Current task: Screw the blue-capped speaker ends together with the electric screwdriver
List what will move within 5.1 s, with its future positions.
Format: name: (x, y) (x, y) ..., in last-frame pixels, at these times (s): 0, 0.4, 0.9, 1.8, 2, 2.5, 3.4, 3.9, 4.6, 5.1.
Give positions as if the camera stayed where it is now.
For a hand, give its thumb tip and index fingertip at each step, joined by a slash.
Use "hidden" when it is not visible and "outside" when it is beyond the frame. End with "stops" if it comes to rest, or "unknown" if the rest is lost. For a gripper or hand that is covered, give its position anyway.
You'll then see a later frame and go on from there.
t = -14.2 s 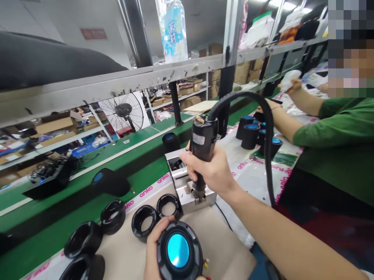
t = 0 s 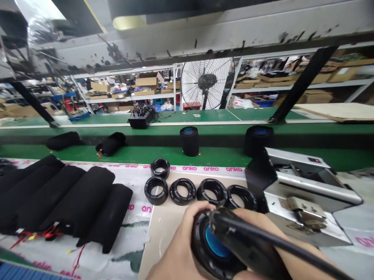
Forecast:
black speaker with blue cap: (212, 243) (213, 240) (264, 241) (277, 244) (276, 244) (265, 242) (270, 241) (274, 243) (280, 246) (269, 262)
left hand: outside/(209, 205) (207, 226)/(204, 210) (253, 200)/(260, 210) (271, 219)/(266, 209) (285, 253)/(266, 209) (276, 279)/(256, 208) (289, 259)/(265, 210) unknown

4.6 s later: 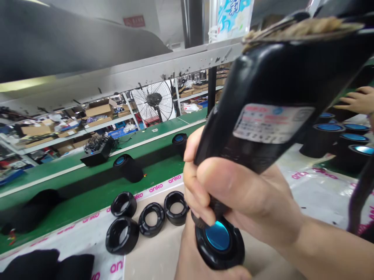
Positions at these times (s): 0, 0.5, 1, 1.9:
black electric screwdriver: (260, 121) (190, 159) (226, 156) (271, 153)
black speaker with blue cap: (219, 240) (220, 260) (216, 239) (216, 237)
left hand: (256, 276)/(213, 213) (254, 275)/(217, 222) (239, 275)/(203, 211) (241, 271)/(204, 208)

